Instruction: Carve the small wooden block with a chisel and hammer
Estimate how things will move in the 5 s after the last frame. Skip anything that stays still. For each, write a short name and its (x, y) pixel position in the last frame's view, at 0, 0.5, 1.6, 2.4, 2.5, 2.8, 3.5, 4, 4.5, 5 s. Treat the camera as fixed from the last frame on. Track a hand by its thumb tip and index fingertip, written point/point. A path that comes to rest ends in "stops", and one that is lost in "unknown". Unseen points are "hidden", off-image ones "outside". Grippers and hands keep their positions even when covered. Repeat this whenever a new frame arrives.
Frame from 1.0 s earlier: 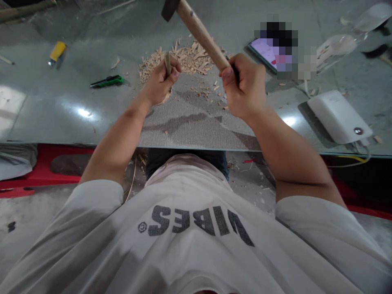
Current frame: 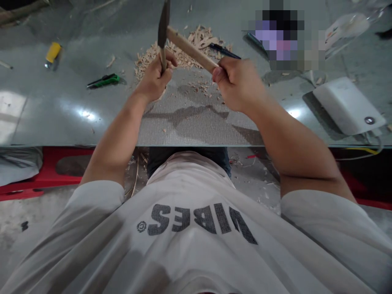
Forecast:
wooden-handled hammer: (193, 52) (204, 26) (212, 16) (198, 42) (204, 16) (198, 24) (200, 17) (198, 36) (192, 39) (187, 54)
left hand: (173, 69)/(177, 66) (172, 69)/(174, 68) (177, 70)/(172, 73) (176, 70)/(172, 74) (176, 70)/(171, 74) (175, 69)/(171, 73) (168, 65)/(166, 71) (178, 71)/(173, 80) (174, 71)/(170, 77) (175, 68)/(171, 75)
right hand: (212, 68)/(219, 81) (216, 58)/(217, 77) (226, 62)/(224, 56) (211, 75)/(224, 77) (216, 65)/(224, 69) (214, 68)/(225, 71) (205, 70)/(217, 65) (201, 66)/(207, 77) (204, 68)/(208, 80) (198, 77)/(207, 84)

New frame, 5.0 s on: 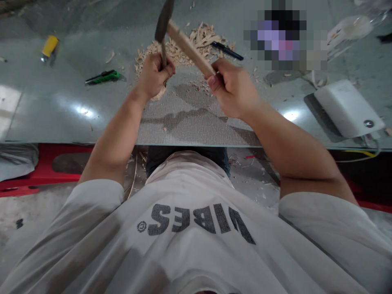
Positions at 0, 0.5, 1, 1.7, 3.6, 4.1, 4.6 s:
wooden-handled hammer: (191, 51) (215, 21) (194, 38) (209, 23) (197, 50) (204, 35) (214, 12)
slim chisel: (164, 63) (167, 61) (166, 62) (165, 63) (168, 65) (166, 67) (137, 40)
left hand: (178, 66)/(173, 73) (178, 69)/(173, 75) (180, 66)/(173, 74) (181, 68)/(172, 75) (181, 69)/(171, 78) (180, 69)/(172, 78) (143, 25)/(145, 48)
right hand: (201, 75)/(209, 83) (212, 59)/(217, 70) (200, 67)/(211, 80) (213, 53)/(209, 69) (204, 69)/(216, 82) (207, 66)/(214, 81) (220, 48)/(218, 73)

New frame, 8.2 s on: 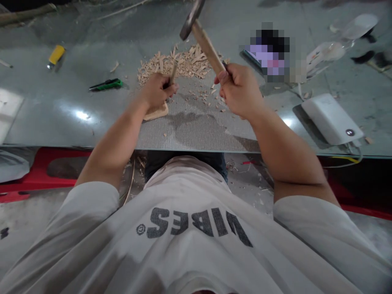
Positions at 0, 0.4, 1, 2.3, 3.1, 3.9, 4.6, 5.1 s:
wooden-handled hammer: (208, 50) (214, 43) (211, 46) (197, 62) (198, 57) (205, 48) (209, 47) (194, 69)
slim chisel: (171, 79) (168, 73) (177, 84) (166, 74) (166, 77) stops
left hand: (185, 90)/(175, 99) (177, 78)/(173, 89) (186, 93)/(186, 104) (178, 82)/(169, 89) (176, 83)/(168, 91) stops
right hand: (213, 74)/(218, 86) (219, 66)/(220, 82) (218, 67)/(218, 83) (203, 83)/(209, 95) (209, 73)/(211, 92) (212, 72)/(207, 88) (213, 69)/(209, 89) (204, 76)/(207, 95)

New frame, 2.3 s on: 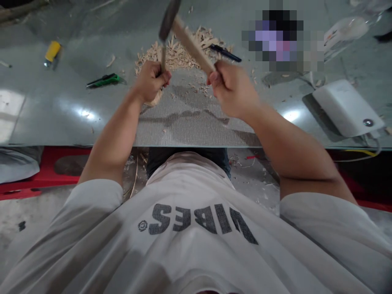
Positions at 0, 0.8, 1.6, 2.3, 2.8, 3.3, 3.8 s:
wooden-handled hammer: (195, 50) (196, 44) (204, 32) (208, 31) (193, 58) (211, 32) (198, 38)
slim chisel: (163, 66) (164, 70) (163, 71) (161, 70) (163, 70) (157, 68) (151, 66)
right hand: (202, 73)/(209, 86) (208, 61)/(211, 83) (212, 60)/(207, 78) (213, 56)/(209, 80) (203, 65)/(207, 86) (213, 50)/(211, 77) (209, 58)/(209, 82)

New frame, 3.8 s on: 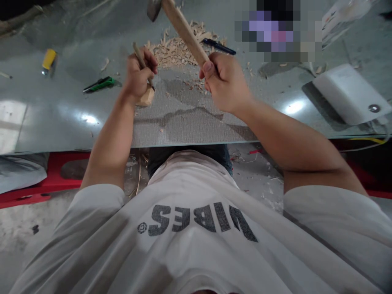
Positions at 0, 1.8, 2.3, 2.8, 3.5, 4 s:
wooden-handled hammer: (187, 34) (180, 41) (178, 41) (186, 37) (189, 37) (180, 41)
slim chisel: (144, 66) (154, 69) (154, 68) (153, 68) (154, 71) (152, 71)
left hand: (156, 64)/(156, 66) (182, 125)/(179, 105) (160, 73)/(167, 81) (160, 73)/(160, 78) (163, 74)/(161, 81) (162, 73)/(158, 81)
right hand: (200, 54)/(202, 78) (193, 61)/(199, 83) (193, 61)/(198, 83) (200, 56)/(203, 78) (200, 59)/(203, 81) (194, 61)/(201, 85)

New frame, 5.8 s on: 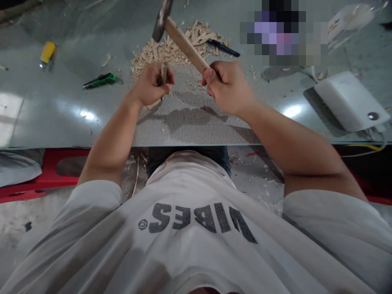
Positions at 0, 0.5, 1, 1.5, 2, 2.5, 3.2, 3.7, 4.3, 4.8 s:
wooden-handled hammer: (189, 49) (187, 43) (187, 45) (184, 56) (182, 60) (183, 47) (183, 46) (181, 50) stops
slim chisel: (164, 79) (167, 82) (169, 82) (158, 83) (149, 76) (143, 66) (152, 71) (159, 71) stops
small wooden block: (153, 100) (155, 100) (157, 96) (146, 85) (153, 96) stops
left hand: (173, 86)/(169, 82) (181, 95)/(175, 90) (179, 88)/(174, 86) (172, 84)/(163, 92) (159, 59)/(152, 77) (120, 51)/(146, 63) (155, 59)/(154, 74) (158, 64)/(161, 76) (168, 63)/(160, 84) (166, 60)/(159, 83)
right hand: (202, 65)/(204, 86) (204, 63)/(205, 84) (203, 62)/(203, 83) (199, 71)/(202, 89) (188, 74)/(202, 93) (200, 66)/(201, 84) (202, 66)/(201, 83) (197, 69)/(202, 84) (202, 69)/(202, 85) (198, 70)/(204, 85)

